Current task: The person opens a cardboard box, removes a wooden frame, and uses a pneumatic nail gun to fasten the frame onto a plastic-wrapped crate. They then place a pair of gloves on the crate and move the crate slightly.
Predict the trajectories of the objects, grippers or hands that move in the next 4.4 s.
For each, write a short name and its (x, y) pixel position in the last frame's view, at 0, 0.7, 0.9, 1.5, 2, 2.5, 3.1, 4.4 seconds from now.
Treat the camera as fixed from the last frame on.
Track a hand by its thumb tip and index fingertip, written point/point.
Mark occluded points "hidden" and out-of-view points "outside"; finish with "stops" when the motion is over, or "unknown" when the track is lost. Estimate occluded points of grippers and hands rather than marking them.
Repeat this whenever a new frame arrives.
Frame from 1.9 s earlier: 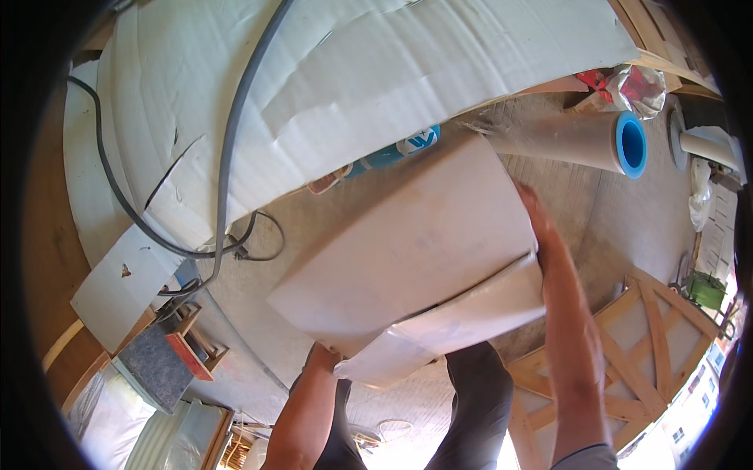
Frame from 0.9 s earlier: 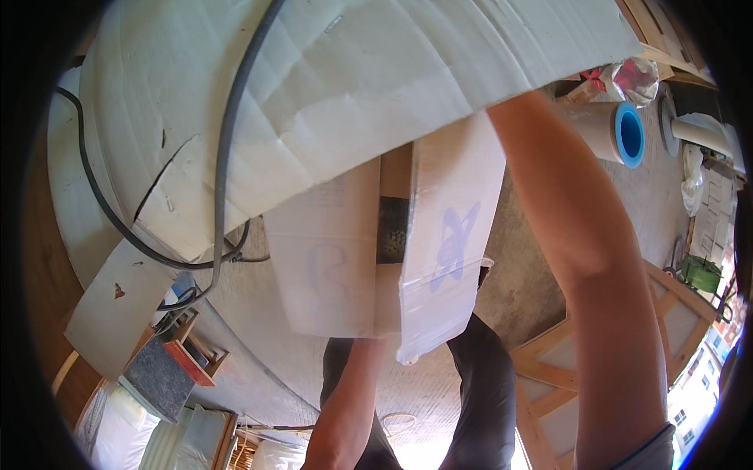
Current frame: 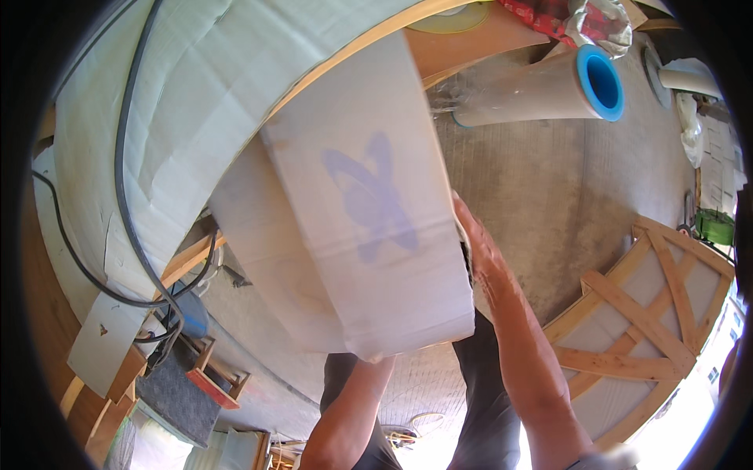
white cardboard box: (347, 211) (335, 155) (329, 158) (333, 164) (324, 158) (320, 159) (339, 152) (321, 186)
left hand: (394, 296)/(391, 278) (340, 205)/(360, 180) (334, 208)/(353, 191) (331, 272)/(338, 262) (310, 131)/(287, 96) (316, 223)/(310, 185) (299, 198)/(307, 195) (338, 420)/(330, 414)
right hand: (458, 195)/(428, 206) (397, 50)/(380, 63) (465, 118)/(462, 111) (396, 95)/(478, 19) (361, 79)/(405, 79) (308, 145)/(318, 126) (357, 180)/(352, 169) (526, 352)/(530, 347)

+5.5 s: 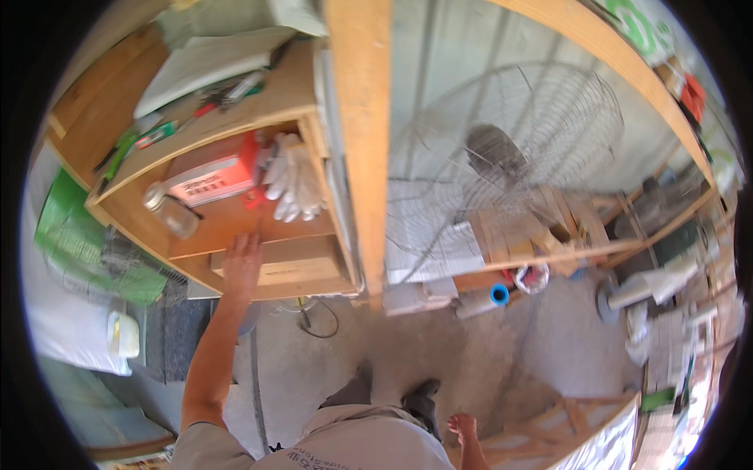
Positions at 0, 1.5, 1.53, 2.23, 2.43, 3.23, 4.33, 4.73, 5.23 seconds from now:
white cardboard box: (420, 295) (427, 291) (428, 290) (424, 291) (425, 292) (428, 293) (415, 291) (423, 293) (437, 293)
thin metal blade: hidden (417, 333) (417, 330) (418, 301) (417, 300) (410, 348) (418, 398) (417, 392) (420, 381)
left hand: (257, 247)/(253, 234) (410, 299)/(414, 293) (410, 298)/(414, 293) (413, 292)/(413, 291) (413, 292)/(413, 292) (405, 294)/(405, 292) (411, 279)/(403, 271) (417, 282)/(412, 274) (430, 312)/(430, 312)
right hand: (456, 414)/(452, 415) (419, 342)/(416, 345) (419, 339)/(416, 342) (422, 305)/(420, 309) (421, 305)/(419, 309) (406, 353)/(403, 357) (414, 403)/(409, 405) (413, 398)/(409, 400) (415, 388)/(411, 391)

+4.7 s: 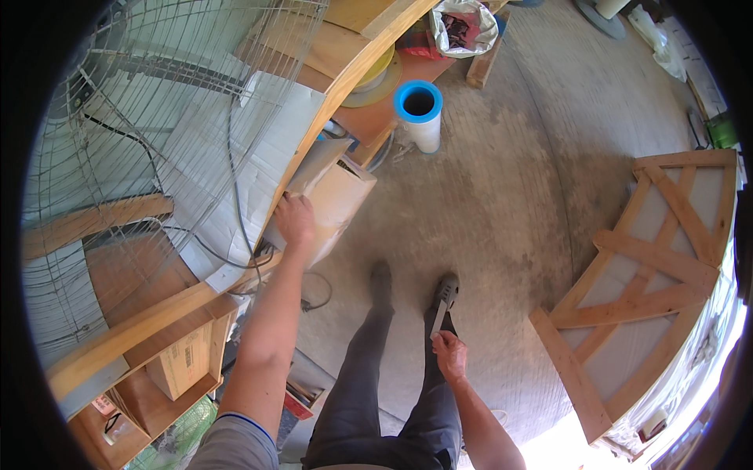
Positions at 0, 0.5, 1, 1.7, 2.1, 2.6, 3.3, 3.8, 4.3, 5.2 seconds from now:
white cardboard box: (326, 200) (318, 203) (323, 212) (337, 218) (333, 216) (342, 218) (336, 221) stops
thin metal blade: (439, 320) (426, 313) (432, 318) (438, 326) (443, 336) (438, 333) (405, 335) (299, 391) (126, 411) hidden
left hand: (302, 199)/(290, 195) (335, 237)/(334, 240) (359, 248)/(357, 243) (386, 251)/(375, 224) (368, 252)/(363, 235) (304, 256)/(301, 250) (385, 368)/(397, 373) (303, 408)/(317, 408) (142, 423)/(146, 421) (317, 347)/(314, 345)
right hand: (436, 335)/(436, 335) (422, 332)/(423, 334) (427, 334)/(427, 337) (432, 338)/(431, 342) (441, 342)/(438, 348) (435, 339)/(432, 346) (409, 359)/(408, 358) (309, 401)/(315, 401) (225, 413)/(230, 398) (481, 417)/(479, 413)

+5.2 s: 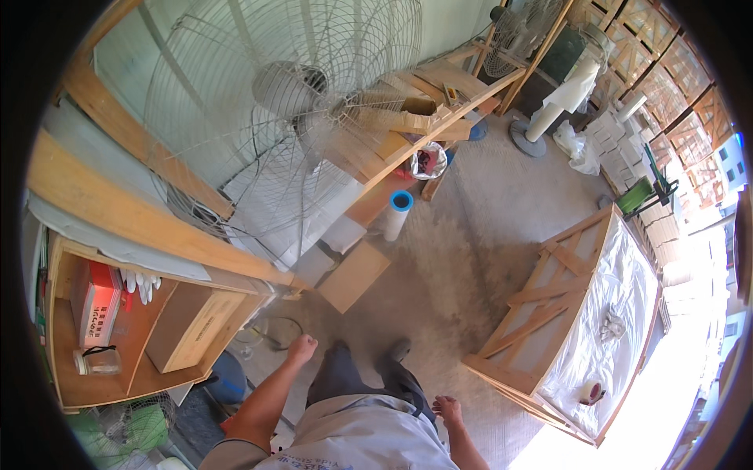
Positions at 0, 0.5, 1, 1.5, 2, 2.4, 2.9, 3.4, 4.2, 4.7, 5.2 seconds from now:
coil of nails: hidden hidden hidden hidden (326, 259) (369, 282) (427, 307) (452, 346) (505, 400) (529, 404) (559, 406)
left hand: (316, 340)/(311, 343) (332, 278)/(328, 268) (327, 269)/(328, 256) (322, 271)/(322, 261) (327, 271)/(328, 247) (367, 283)/(363, 277) (423, 322)/(423, 295) (446, 364)/(454, 324) (493, 411)/(514, 381) (525, 407)/(536, 398) (566, 402)/(557, 407)
right hand: (438, 398)/(436, 399) (434, 427)/(430, 431) (419, 427)/(413, 432) (421, 420)/(415, 424) (419, 419)/(413, 423) (415, 380)/(411, 382) (433, 327)/(436, 326) (456, 364)/(452, 364) (501, 415)/(497, 414) (499, 442)/(494, 443) (429, 447)/(423, 444)

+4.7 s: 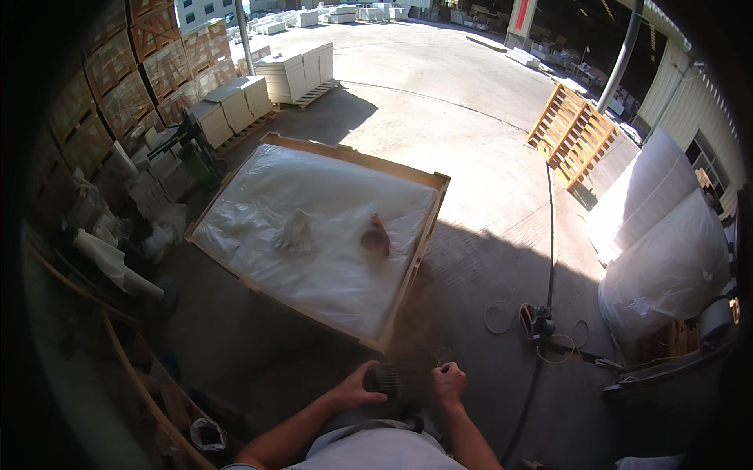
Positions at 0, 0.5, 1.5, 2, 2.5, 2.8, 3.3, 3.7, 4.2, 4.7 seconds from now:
coil of nails: (382, 381) (379, 348) (467, 345) (512, 303) (511, 309) (507, 321) (511, 321) (508, 310) (490, 307) (460, 348)
pneumatic nail gun with red cap: (538, 323) (538, 323) (538, 323) (538, 323) (538, 323) (537, 321) (537, 326) (570, 335) (593, 310) (530, 292)
left hand: (384, 395)/(378, 363) (370, 349)/(382, 342) (468, 344)/(461, 340) (516, 300)/(507, 301) (514, 307)/(504, 309) (511, 318)/(501, 322) (513, 317)/(503, 322) (509, 306)/(501, 309) (494, 308)/(484, 308) (458, 349)/(449, 345)
right hand: (441, 368)/(444, 370) (466, 411)/(464, 414) (518, 413)/(513, 416) (526, 391)/(522, 394) (543, 350)/(540, 354) (536, 331)/(544, 331) (535, 326)/(541, 327) (571, 330)/(570, 333) (607, 305)/(596, 305) (550, 284)/(543, 290)

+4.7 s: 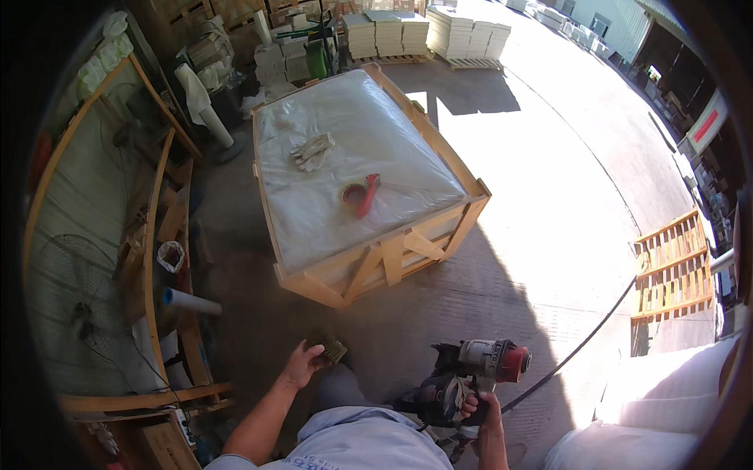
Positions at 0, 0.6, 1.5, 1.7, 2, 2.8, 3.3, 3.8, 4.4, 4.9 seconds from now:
coil of nails: (328, 349) (245, 314) (240, 263) (240, 246) (229, 243) (218, 252) (219, 248) (229, 246) (232, 234) (260, 235)
pneumatic nail gun with red cap: (471, 378) (346, 254) (319, 230) (312, 222) (322, 226) (323, 224) (319, 225) (312, 218) (321, 227) (297, 207)
left hand: (321, 347)/(325, 338) (236, 315)/(241, 308) (230, 262)/(234, 259) (233, 245)/(237, 242) (224, 240)/(230, 238) (213, 247)/(221, 246) (211, 245)/(219, 244) (222, 241)/(231, 239) (230, 234)/(239, 224) (249, 231)/(264, 233)
right hand: (485, 393)/(473, 389) (349, 258)/(335, 265) (325, 224)/(334, 225) (295, 222)/(308, 214) (278, 231)/(294, 220) (280, 223)/(294, 216) (292, 215)/(309, 207) (282, 244)/(302, 218) (295, 308)/(312, 310) (253, 241)/(273, 217)

